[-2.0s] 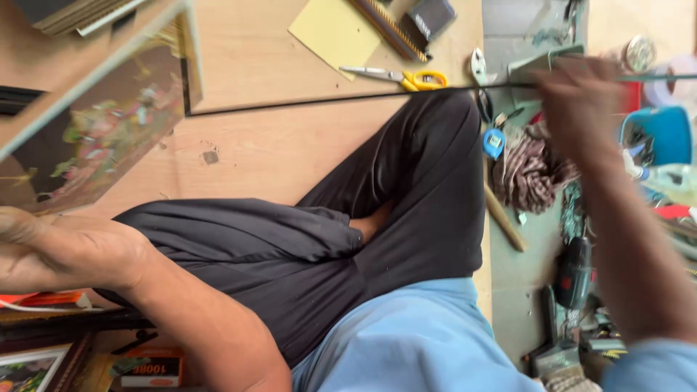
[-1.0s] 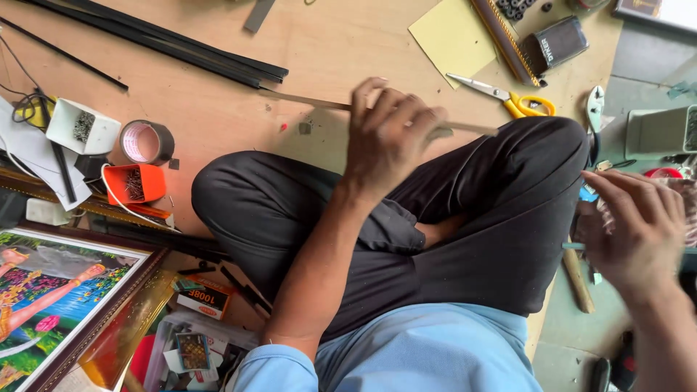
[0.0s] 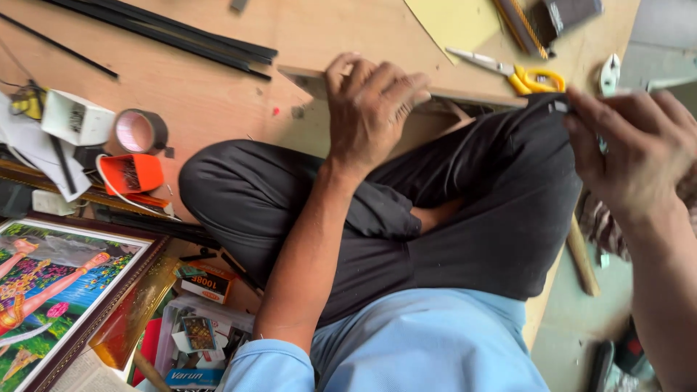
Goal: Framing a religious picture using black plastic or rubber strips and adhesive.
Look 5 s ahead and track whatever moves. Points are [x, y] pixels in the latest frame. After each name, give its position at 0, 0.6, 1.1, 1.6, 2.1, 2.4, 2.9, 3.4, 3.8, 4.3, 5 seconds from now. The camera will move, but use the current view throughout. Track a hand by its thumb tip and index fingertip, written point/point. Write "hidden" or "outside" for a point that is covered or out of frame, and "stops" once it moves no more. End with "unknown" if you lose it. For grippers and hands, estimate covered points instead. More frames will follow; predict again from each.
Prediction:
religious picture panel: [419, 107] [415, 99] [405, 105] [363, 86] [398, 90] [412, 89] [413, 94] [381, 95] [367, 89] [378, 86] [336, 84]
long black edging strip: [560, 107] [666, 135] [647, 126] [574, 91] [495, 81] [485, 79] [490, 83] [457, 82] [448, 76] [459, 74] [474, 73]
left hand: [430, 95]/[424, 78] [432, 90]/[429, 75] [424, 93]/[417, 80] [292, 49]/[283, 39] [279, 51]/[283, 46] [280, 50]/[285, 43] [282, 50]/[285, 51] [288, 51]/[291, 53] [256, 59]/[260, 59] [253, 64]/[258, 63] [453, 31]/[457, 7]
right hand: [569, 123]/[571, 99] [539, 110]/[543, 83] [510, 103]/[505, 84] [415, 74]/[414, 60] [324, 62]/[327, 46] [302, 58]/[305, 39] [311, 70]/[295, 37] [489, 88]/[483, 75] [470, 74]/[461, 62] [490, 73]/[474, 61] [493, 70]/[481, 64]

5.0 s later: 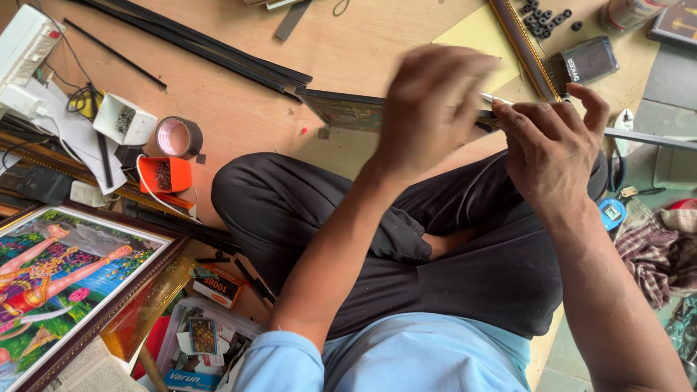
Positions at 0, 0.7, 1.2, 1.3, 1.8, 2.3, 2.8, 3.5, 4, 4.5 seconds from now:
religious picture panel: [365, 115] [418, 108] [398, 105] [395, 104] [381, 106] [377, 108] [382, 107] [381, 107] [375, 109] [373, 108]
long black edging strip: [490, 117] [520, 114] [550, 113] [541, 110] [532, 117] [529, 118] [523, 115] [533, 114] [531, 121] [625, 94]
yellow-handled scissors: [495, 100] [495, 100] [495, 100] [495, 100] [568, 105] [631, 214] [563, 212] [519, 174] [504, 152] [502, 153]
left hand: [472, 81]/[476, 62] [527, 115]/[542, 108] [522, 110]/[533, 100] [522, 112]/[532, 101] [506, 114]/[517, 102] [504, 112]/[508, 106] [505, 115]/[511, 100] [512, 111]/[511, 95] [511, 118]/[506, 104] [504, 112]/[501, 102]
right hand: [508, 115]/[497, 110] [666, 241]/[665, 239] [623, 149]/[625, 146] [601, 133]/[605, 130] [581, 156]/[584, 148] [610, 266]/[603, 255] [557, 272]/[520, 250] [489, 235]/[483, 204] [474, 211]/[486, 180] [482, 205]/[486, 192]

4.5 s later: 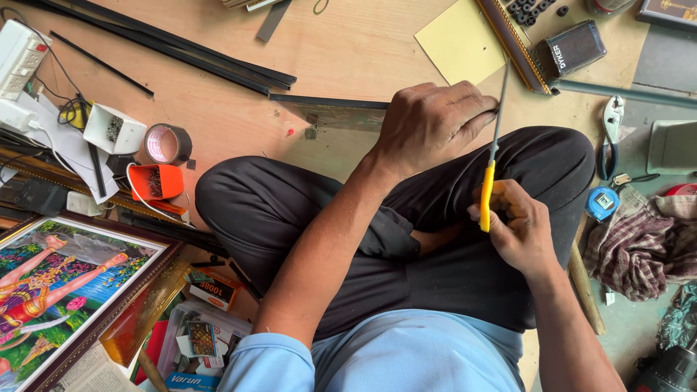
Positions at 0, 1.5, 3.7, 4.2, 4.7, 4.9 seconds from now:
religious picture panel: [359, 115] [411, 124] [404, 126] [406, 124] [400, 126] [398, 126]
yellow-handled scissors: [492, 158] [487, 77] stops
left hand: [493, 116]/[490, 105] [402, 119]/[403, 106] [398, 120]/[389, 112] [399, 116]/[391, 112] [392, 115]/[388, 105] [392, 117]/[388, 105]
right hand: [476, 210]/[480, 195] [489, 119]/[499, 117] unknown

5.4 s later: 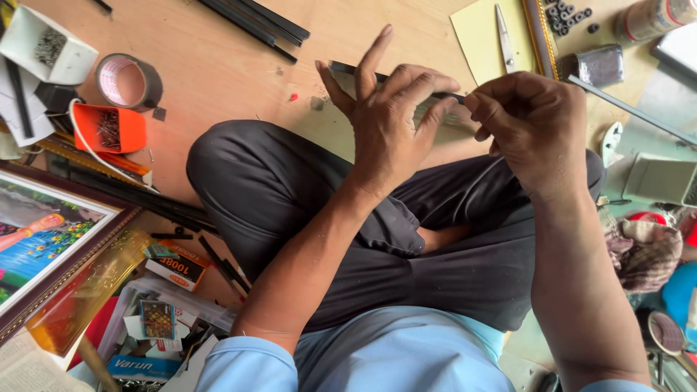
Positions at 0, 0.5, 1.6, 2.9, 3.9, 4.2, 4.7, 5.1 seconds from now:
religious picture panel: [449, 109] [459, 112] [490, 110] [496, 110] [493, 120] [483, 122] [477, 127] [479, 118]
wooden-handled hammer: [551, 297] [551, 297] [551, 297] [551, 297] [558, 276] [576, 250] [580, 173] [563, 144]
left hand: [455, 101]/[455, 93] [459, 107]/[459, 100] [482, 109]/[481, 105] [482, 108]/[478, 104] [480, 119]/[477, 109] [472, 120]/[473, 109] [468, 114]/[467, 109] [471, 108]/[468, 104]
right hand: [470, 96]/[474, 100] [466, 97]/[471, 103] [644, 242]/[678, 225] [656, 291]/[667, 289] [559, 275]/[572, 265] [584, 264]/[591, 258] [597, 209]/[601, 187] [582, 188]/[586, 161]

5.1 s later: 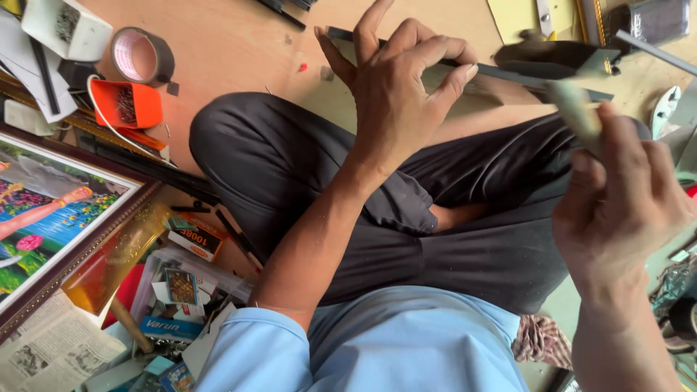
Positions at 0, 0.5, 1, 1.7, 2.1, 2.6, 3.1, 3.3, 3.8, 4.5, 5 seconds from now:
religious picture panel: [479, 82] [477, 84] [470, 84] [469, 84] [475, 73] [424, 64] [493, 86] [484, 94] [434, 95] [462, 94] [471, 91]
long black edging strip: [657, 52] [657, 52] [657, 52] [657, 52] [657, 52] [657, 52] [657, 52] outside outside [695, 92] [661, 104]
wooden-handled hammer: [575, 109] [579, 97] [562, 98] [561, 83] outside [630, 232] [604, 275] stops
left hand: [471, 71]/[468, 67] [470, 72]/[465, 66] [464, 68]/[463, 56] [458, 59]/[459, 45] [466, 60]/[462, 42] [539, 91]/[530, 70] [407, 57]/[391, 38] [409, 59]/[390, 52] [343, 32]/[340, 40] [379, 41]/[372, 42] [379, 35]/[375, 42]
right hand: [593, 157]/[598, 125] [594, 150]/[608, 110] [594, 154]/[608, 116] [615, 144]/[618, 105] [653, 163]/[672, 140] [623, 233]/[635, 234] [640, 91]/[674, 70] [630, 93]/[652, 83] [649, 89]/[668, 81] outside [682, 126]/[690, 103]

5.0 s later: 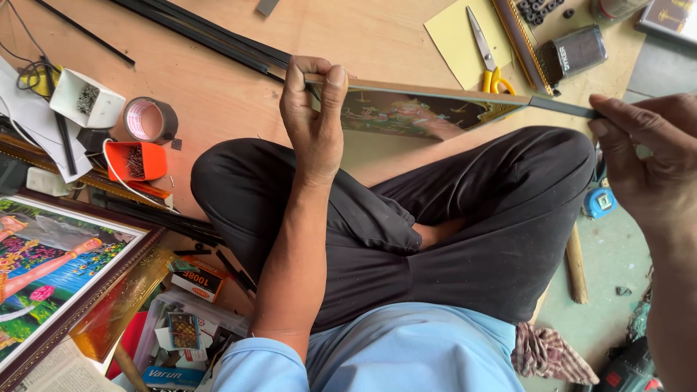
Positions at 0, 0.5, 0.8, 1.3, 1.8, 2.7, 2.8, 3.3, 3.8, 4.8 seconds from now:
religious picture panel: [419, 111] [399, 106] [379, 104] [378, 107] [370, 107] [413, 101] [415, 99] [362, 95] [366, 89] [373, 89]
long black edging strip: [583, 111] [591, 104] [536, 103] [527, 100] [516, 93] [484, 82] [489, 81] [508, 82] [554, 85] [585, 92]
yellow-handled scissors: [490, 65] [490, 65] [490, 65] [490, 65] [490, 65] [490, 65] [490, 65] [490, 65] [490, 65] [553, 65]
left hand: [337, 72]/[336, 78] [340, 67]/[336, 59] [358, 72]/[334, 52] [358, 72]/[331, 50] [349, 60]/[344, 54] [318, 51]/[344, 58] [319, 50]/[342, 53] [507, 71]/[540, 48] [526, 89]/[533, 75] [534, 93]/[536, 75]
right hand: [599, 126]/[600, 107] [448, 89]/[445, 76] [386, 91]/[386, 75] [385, 88]/[378, 72] [382, 82]/[368, 68] [521, 86]/[513, 73] [521, 88]/[514, 74] [520, 90]/[519, 78] [523, 112]/[525, 105] [531, 104]/[521, 95]

